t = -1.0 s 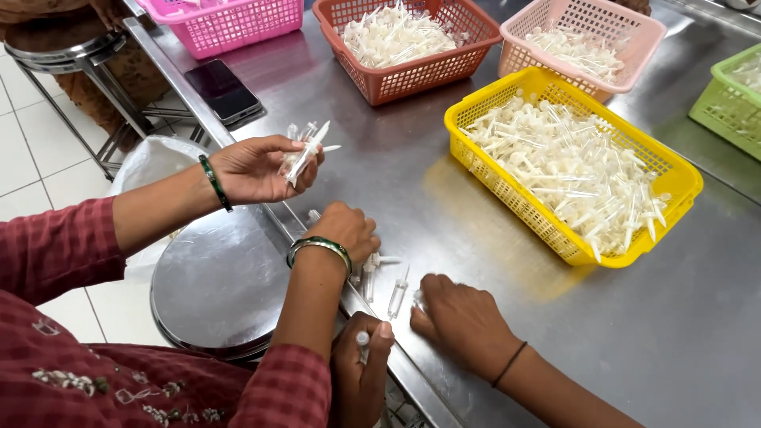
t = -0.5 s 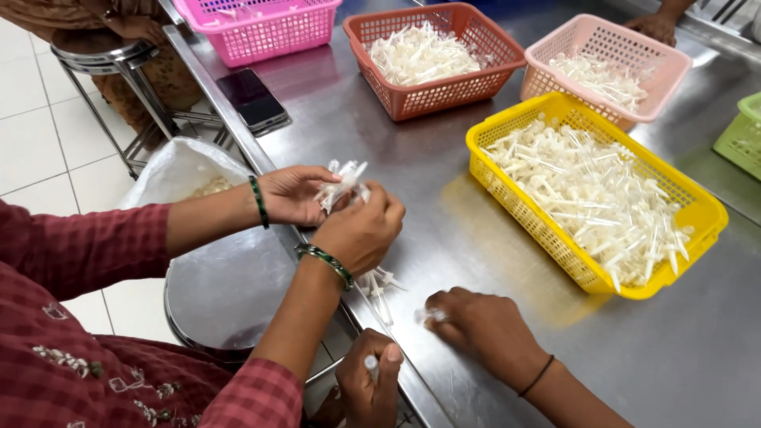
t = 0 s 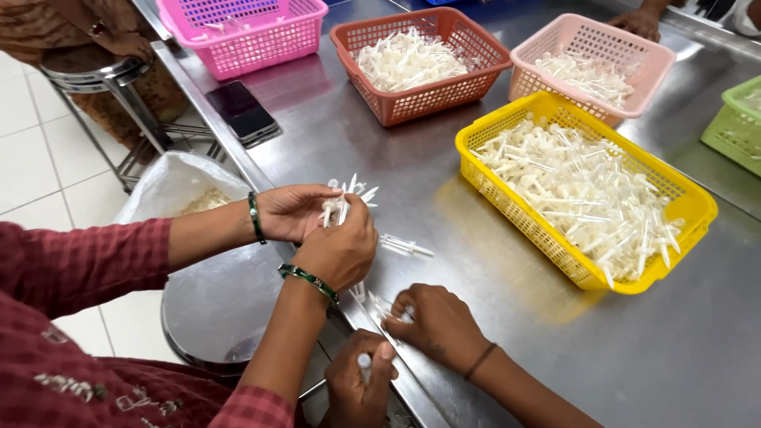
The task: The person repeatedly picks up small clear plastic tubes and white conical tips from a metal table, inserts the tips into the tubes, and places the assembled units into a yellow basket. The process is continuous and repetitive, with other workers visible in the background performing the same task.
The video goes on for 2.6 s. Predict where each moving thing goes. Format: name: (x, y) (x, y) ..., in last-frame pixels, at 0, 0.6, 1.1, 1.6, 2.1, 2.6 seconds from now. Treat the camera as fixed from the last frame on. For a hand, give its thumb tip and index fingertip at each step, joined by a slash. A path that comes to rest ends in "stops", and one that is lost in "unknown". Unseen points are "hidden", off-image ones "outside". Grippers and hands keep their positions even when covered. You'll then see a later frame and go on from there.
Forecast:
small bunch of clear plastic tubes: (364, 363) (411, 306) (447, 262) (419, 276) (560, 338) (575, 320)
bunch of clear tubes with white tips: (402, 311) (396, 209) (493, 283) (531, 297) (657, 332) (683, 328)
left hand: (350, 223)/(348, 202) (320, 213)/(331, 193) (448, 268)/(449, 264) (448, 275)/(443, 272) (549, 341)/(547, 318) (600, 299)/(584, 289)
right hand: (388, 321)/(403, 314) (404, 219)/(409, 207) (476, 278)/(471, 286) (510, 300)/(517, 292) (621, 309)/(619, 303) (668, 275)/(657, 282)

